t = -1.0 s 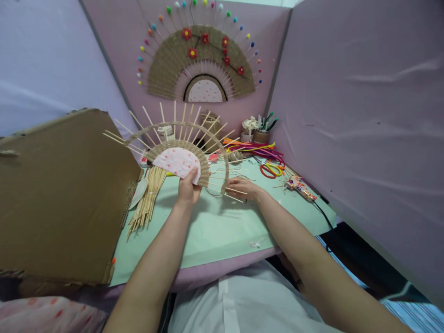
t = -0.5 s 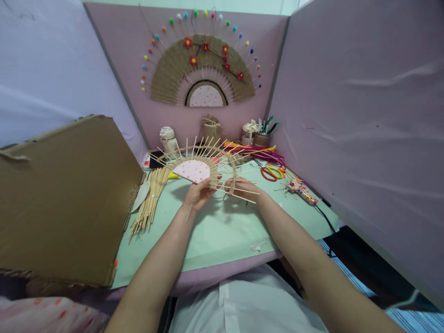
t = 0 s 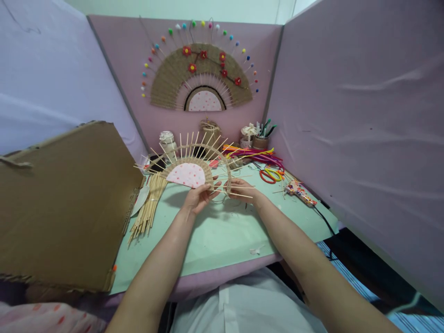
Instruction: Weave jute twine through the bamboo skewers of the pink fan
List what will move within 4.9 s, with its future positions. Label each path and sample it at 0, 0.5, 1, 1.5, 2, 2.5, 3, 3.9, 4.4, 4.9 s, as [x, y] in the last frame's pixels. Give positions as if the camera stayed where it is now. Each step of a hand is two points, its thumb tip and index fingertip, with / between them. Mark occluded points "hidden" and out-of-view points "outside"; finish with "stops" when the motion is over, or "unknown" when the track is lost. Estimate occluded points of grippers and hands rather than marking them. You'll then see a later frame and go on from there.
pink fan with bare bamboo skewers: [190, 164] [182, 159] [176, 159] [172, 158] [173, 160] [178, 160] [174, 159] [187, 161] [197, 171] [200, 181]
jute twine strand: [224, 191] [223, 192] [224, 194] [228, 194] [219, 201] [226, 195] [228, 193] [229, 188] stops
left hand: [211, 186]/[215, 178] [207, 184]/[209, 177] [204, 181]/[205, 175] [203, 180]/[201, 174] [206, 179]/[204, 175] [206, 181]/[207, 175] [205, 180]/[204, 176] [211, 184]/[213, 178] [217, 188]/[217, 184] [222, 191]/[229, 185]
right hand: [226, 186]/[224, 186] [226, 188]/[225, 189] [227, 190]/[229, 193] [230, 188]/[233, 191] [222, 199]/[223, 204] [226, 185]/[227, 189] [228, 186]/[235, 188] [229, 182]/[231, 184] [231, 175]/[233, 177] [228, 178]/[231, 181]

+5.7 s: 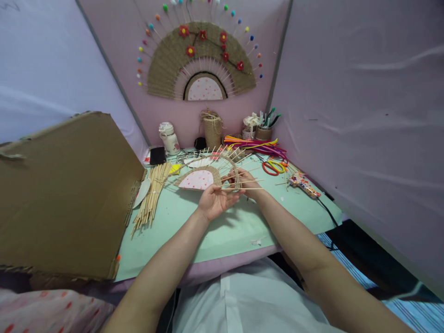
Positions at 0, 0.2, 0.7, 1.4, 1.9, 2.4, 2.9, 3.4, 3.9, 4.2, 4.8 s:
pink fan with bare bamboo skewers: [202, 171] [202, 171] [199, 166] [199, 164] [198, 161] [190, 161] [188, 160] [188, 157] [182, 157] [189, 156] [205, 163]
jute twine strand: [230, 180] [230, 180] [236, 178] [242, 179] [241, 178] [242, 176] [245, 172] [246, 171] [246, 171] [244, 171] [241, 171]
left hand: [222, 188]/[235, 182] [222, 188]/[233, 180] [221, 188]/[231, 179] [221, 188]/[226, 180] [221, 190]/[228, 181] [216, 186]/[220, 177] [215, 185]/[218, 177] [216, 186]/[221, 177] [214, 184]/[216, 174] [215, 186]/[219, 177] [221, 195]/[226, 186]
right hand: [230, 174]/[232, 175] [229, 175]/[231, 175] [236, 173]/[238, 176] [243, 174]/[244, 175] [242, 175]/[244, 175] [247, 169]/[250, 168] [251, 164]/[254, 163] [252, 163]/[255, 162] [252, 164]/[255, 162] [250, 164]/[253, 163] [239, 167]/[243, 166]

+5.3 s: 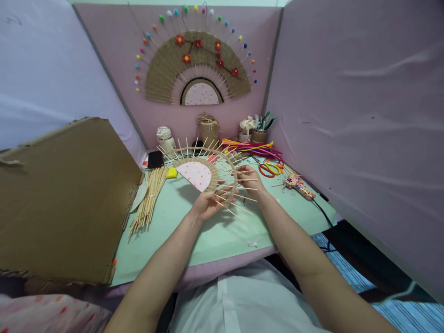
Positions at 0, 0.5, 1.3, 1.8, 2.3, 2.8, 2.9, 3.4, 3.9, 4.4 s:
jute twine strand: [236, 174] [235, 175] [239, 172] [240, 173] [245, 171] [241, 178] [242, 177] [240, 173] [241, 172] [245, 169]
left hand: [219, 200]/[224, 183] [216, 199]/[222, 173] [215, 199]/[221, 175] [214, 197]/[219, 174] [214, 198]/[221, 176] [212, 200]/[222, 175] [211, 201]/[222, 175] [215, 203]/[227, 179] [206, 202]/[220, 184] [202, 204]/[218, 186]
right hand: [234, 173]/[236, 170] [236, 169]/[239, 169] [241, 167]/[245, 165] [244, 166]/[248, 166] [248, 166]/[252, 165] [244, 174]/[243, 175] [246, 174]/[246, 174] [240, 168]/[241, 170] [242, 168]/[244, 171] [248, 165]/[249, 168]

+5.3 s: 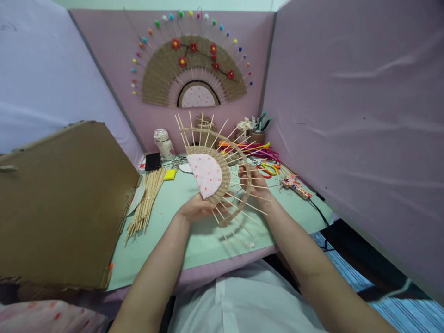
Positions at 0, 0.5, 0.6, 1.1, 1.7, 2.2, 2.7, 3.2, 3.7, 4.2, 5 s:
pink fan with bare bamboo skewers: [214, 163] [209, 176] [208, 176] [188, 189] [188, 193] [189, 195] [199, 196] [195, 196] [192, 198] [191, 200] [196, 205]
jute twine strand: [239, 172] [239, 172] [239, 173] [225, 185] [224, 188] [228, 190] [227, 184] [227, 183] [228, 184] [232, 180] [228, 183]
left hand: [214, 206]/[224, 189] [200, 185]/[204, 178] [199, 184]/[203, 177] [178, 193]/[183, 187] [177, 195]/[181, 189] [175, 197]/[182, 193] [184, 197]/[194, 193] [181, 197]/[190, 192] [179, 198]/[187, 193] [178, 201]/[186, 195] [182, 203]/[192, 196]
right hand: [246, 165]/[243, 164] [241, 168]/[242, 170] [239, 168]/[241, 171] [226, 181]/[231, 184] [225, 184]/[233, 187] [229, 187]/[233, 190] [226, 182]/[229, 187] [228, 181]/[231, 183] [230, 179]/[232, 182] [234, 177]/[235, 178] [230, 180]/[231, 181]

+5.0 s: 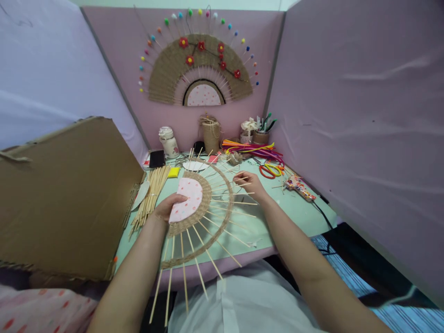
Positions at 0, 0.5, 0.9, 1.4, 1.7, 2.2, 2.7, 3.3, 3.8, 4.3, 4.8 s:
pink fan with bare bamboo skewers: [200, 203] [201, 203] [200, 203] [199, 204] [197, 205] [195, 206] [201, 210] [202, 210] [204, 213] [208, 216] [215, 217]
jute twine strand: [232, 182] [232, 182] [232, 182] [233, 184] [235, 186] [241, 181] [232, 182] [236, 183] [244, 176] [232, 180] [226, 184]
left hand: [186, 200]/[196, 193] [187, 201]/[197, 194] [187, 202]/[196, 194] [186, 202]/[193, 195] [185, 203]/[191, 197] [182, 201]/[188, 197] [189, 205]/[192, 202] [191, 207]/[195, 201] [192, 210]/[200, 203] [194, 214]/[202, 208] [203, 214]/[207, 207]
right hand: [234, 179]/[235, 180] [233, 178]/[234, 180] [233, 177]/[238, 181] [236, 178]/[246, 183] [237, 180]/[247, 183] [242, 177]/[245, 177] [233, 179]/[235, 181] [237, 178]/[245, 181] [246, 171]/[247, 173] [233, 177]/[234, 180] [228, 180]/[233, 181]

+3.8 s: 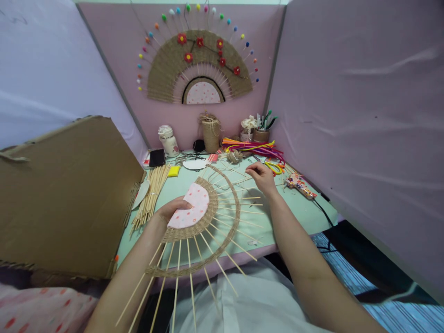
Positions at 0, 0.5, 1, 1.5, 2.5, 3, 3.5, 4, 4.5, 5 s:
pink fan with bare bamboo skewers: [204, 212] [208, 215] [215, 216] [216, 218] [215, 221] stops
jute twine strand: [243, 174] [232, 178] [226, 182] [227, 183] [229, 175] [229, 160] [216, 159] [213, 162] [209, 157] [205, 153]
left hand: [192, 209]/[199, 202] [194, 213]/[202, 207] [203, 212]/[207, 205] [214, 174]/[220, 169] [205, 180]/[219, 172] [205, 181]/[218, 172] [205, 180]/[221, 172] [206, 181]/[223, 168] [207, 180]/[221, 171] [207, 181]/[219, 172]
right hand: [246, 170]/[247, 171] [233, 175]/[234, 178] [228, 178]/[233, 180] [229, 177]/[231, 179] [230, 171]/[233, 172] [230, 154]/[231, 154] [215, 159]/[217, 159] [213, 167]/[214, 164] [209, 154]/[211, 153] [206, 149]/[205, 146]

